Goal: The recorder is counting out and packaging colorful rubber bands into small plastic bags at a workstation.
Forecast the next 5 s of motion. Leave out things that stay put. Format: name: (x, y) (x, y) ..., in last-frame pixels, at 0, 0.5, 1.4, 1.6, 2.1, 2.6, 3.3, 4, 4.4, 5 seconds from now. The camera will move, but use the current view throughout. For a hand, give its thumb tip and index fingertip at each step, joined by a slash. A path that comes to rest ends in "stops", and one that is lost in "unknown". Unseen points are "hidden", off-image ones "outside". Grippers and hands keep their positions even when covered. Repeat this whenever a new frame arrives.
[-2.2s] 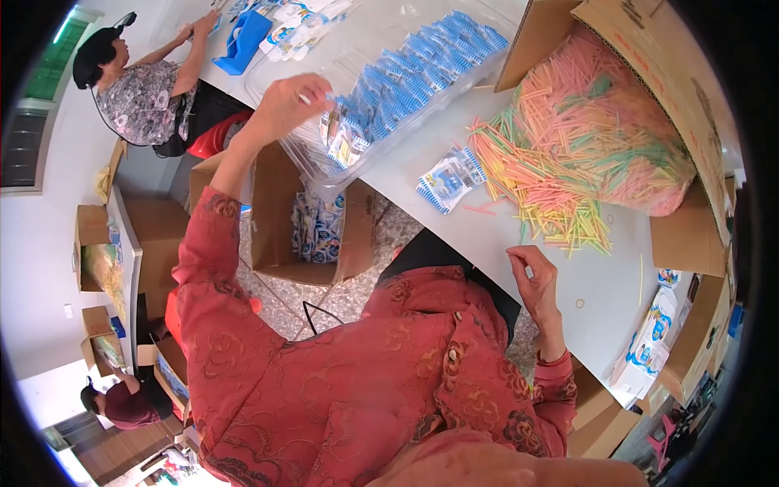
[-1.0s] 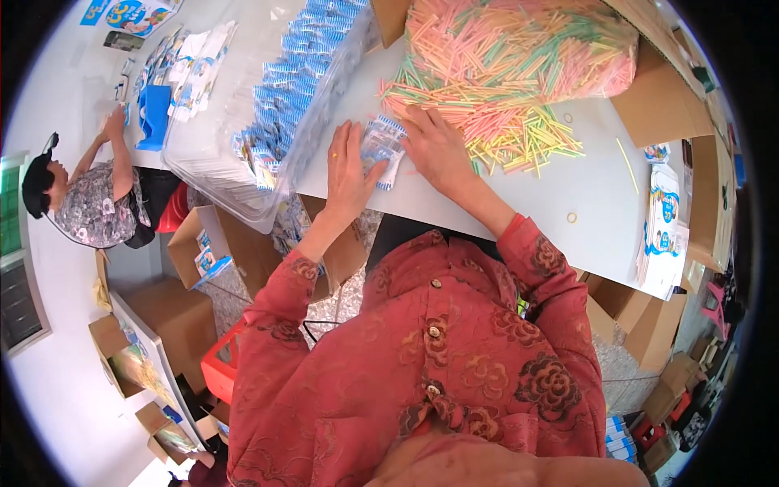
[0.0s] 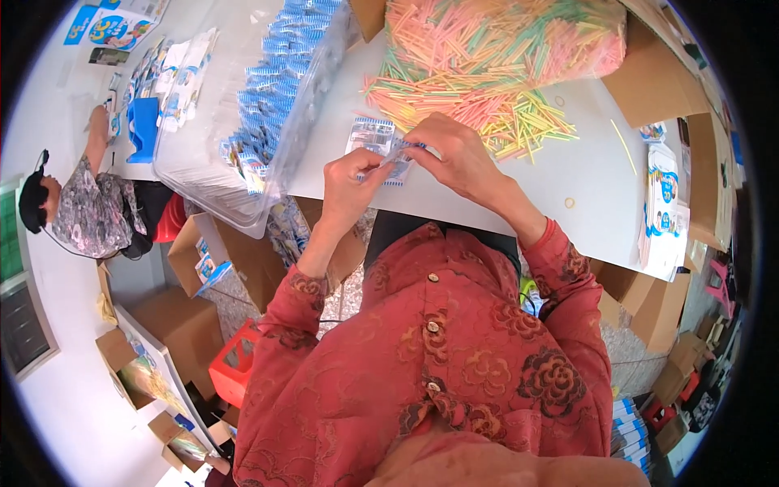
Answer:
small blue-and-white plastic bag: (392, 159) (409, 169) (432, 187) (443, 188) (438, 175) (443, 179) (446, 183) (447, 183) (447, 183) (460, 184)
left hand: (387, 172)/(381, 165) (405, 174)/(400, 175) (416, 191)/(408, 191) (434, 201)/(429, 195) (431, 186)/(431, 173) (444, 186)/(446, 172) (446, 187)/(445, 177) (445, 187)/(446, 178) (445, 187)/(445, 177) (453, 189)/(453, 179)
right hand: (410, 154)/(410, 140) (431, 162)/(423, 133) (452, 214)/(452, 205) (456, 209)/(453, 199) (452, 198)/(452, 191) (540, 144)/(539, 123) (537, 127)/(541, 112) (546, 125)/(536, 112) (551, 129)/(538, 113) (542, 136)/(527, 123)

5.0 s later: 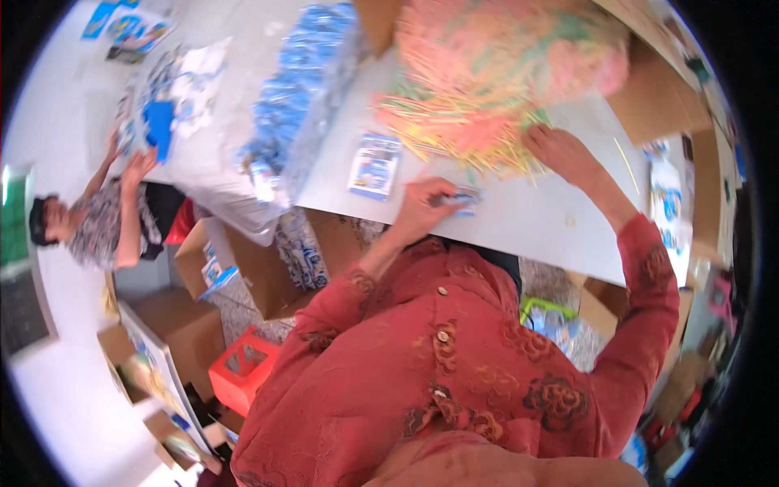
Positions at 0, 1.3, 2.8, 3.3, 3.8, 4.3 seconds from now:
small blue-and-white plastic bag: (460, 200) (469, 193) (469, 191) (471, 179) (468, 173) (470, 168)
small bunch of yellow sticks: hidden (582, 118) (544, 172) (522, 188) (501, 202) (496, 156)
left hand: (454, 205)/(454, 195) (467, 202)/(462, 193) (464, 198)/(463, 191) (464, 189)/(460, 182) (464, 184)/(459, 175) (464, 176)/(459, 165)
right hand: (542, 152)/(527, 140) (568, 119)/(566, 118) (520, 161)/(524, 153) (508, 168)/(508, 159) (497, 191)/(490, 178) (489, 162)/(487, 152)

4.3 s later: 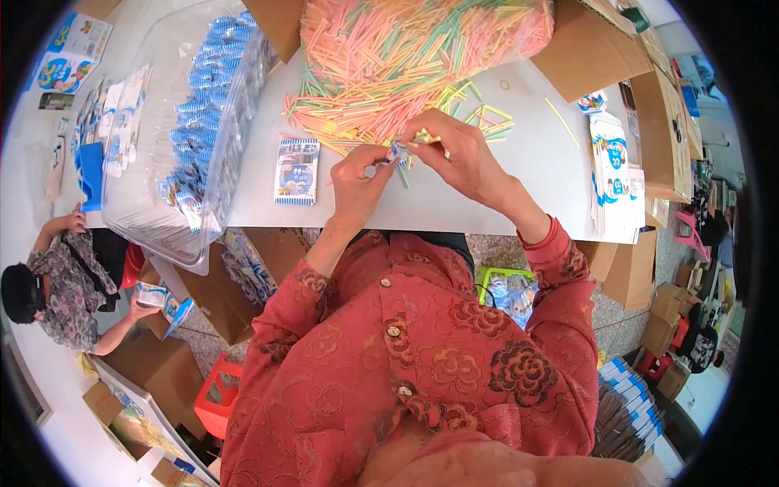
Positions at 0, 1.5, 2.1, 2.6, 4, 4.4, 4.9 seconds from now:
small blue-and-white plastic bag: (398, 155) (383, 114) (383, 118) (382, 117) (381, 114) (383, 171) (387, 169)
small bunch of yellow sticks: (420, 139) (396, 61) hidden hidden hidden hidden hidden
left hand: (392, 163)/(386, 154) (383, 127)/(385, 117) (379, 130)/(380, 120) (377, 129)/(380, 121) (360, 123)/(363, 118) (362, 179)/(364, 171) (379, 185)/(377, 178)
right hand: (414, 146)/(410, 136) (406, 65)/(396, 63) (395, 94)/(381, 90) (396, 90)/(380, 81) (409, 105)/(404, 100) (404, 181)/(401, 168) (396, 179)/(400, 168)

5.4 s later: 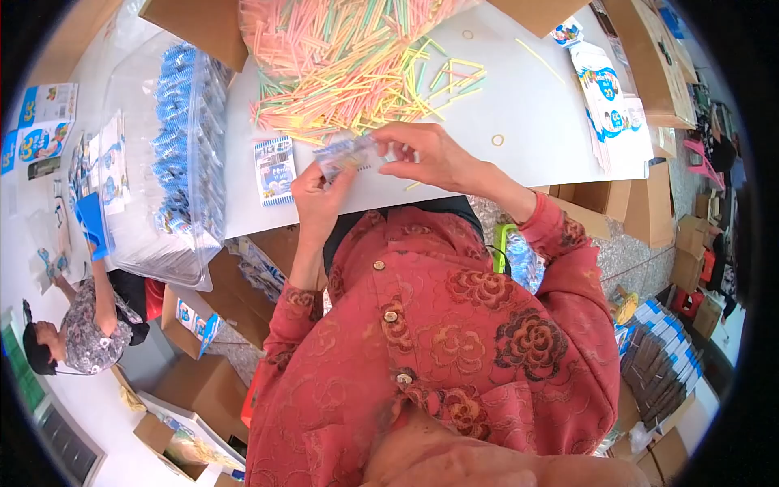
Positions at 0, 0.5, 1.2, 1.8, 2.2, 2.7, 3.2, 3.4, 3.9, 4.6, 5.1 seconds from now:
small blue-and-white plastic bag: (347, 156) (330, 150) (355, 153) (360, 151) (364, 149) (374, 155) (386, 160) (385, 160) (383, 164) (373, 157) (353, 174)
small bunch of yellow sticks: hidden hidden hidden (437, 95) (449, 92) (451, 72) (400, 136) (412, 136) (406, 152) hidden hidden
single yellow stick: (413, 185) (426, 162) hidden hidden hidden hidden hidden hidden hidden hidden hidden
left hand: (351, 169)/(346, 159) (344, 164)/(336, 149) (363, 169)/(356, 152) (366, 167)/(361, 150) (367, 165)/(361, 152) (373, 166)/(368, 163) (375, 173)/(370, 166) (373, 173)/(368, 167) (376, 174)/(372, 166) (375, 169)/(372, 157) (361, 176)/(357, 160)
right hand: (389, 172)/(379, 151) (441, 162)/(440, 158) (473, 92)/(464, 61) (468, 96)/(456, 87) (472, 86)/(465, 80) (446, 80)/(442, 76) (398, 147)/(388, 136) (402, 147)/(394, 134) (405, 163)/(397, 156) (385, 140)/(365, 127) (387, 164)/(375, 155)

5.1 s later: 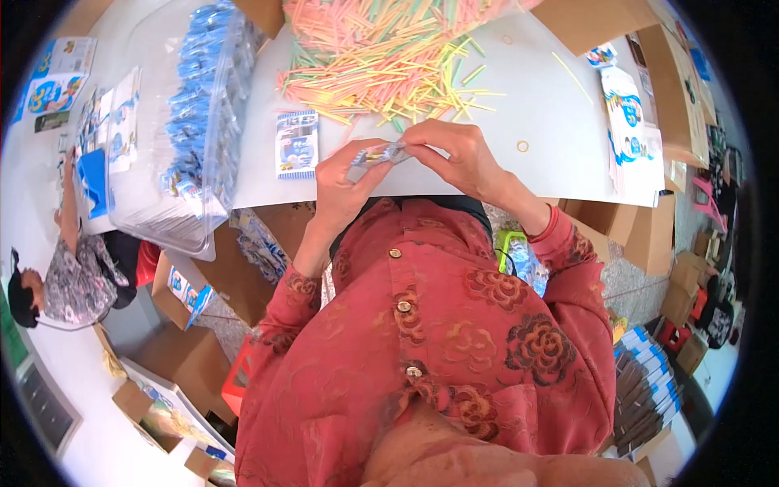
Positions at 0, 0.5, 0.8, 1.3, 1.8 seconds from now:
small blue-and-white plastic bag: (376, 158) (376, 143) (380, 146) (384, 152) (148, 187)
left hand: (383, 162)/(381, 145) (378, 163)/(376, 149) (380, 160)/(377, 148) (378, 163)/(375, 149) (155, 198)/(151, 183)
right hand: (412, 154)/(402, 142) (393, 156)/(400, 145) (391, 155)/(395, 142) (394, 157)/(389, 144) (416, 142)/(408, 138)

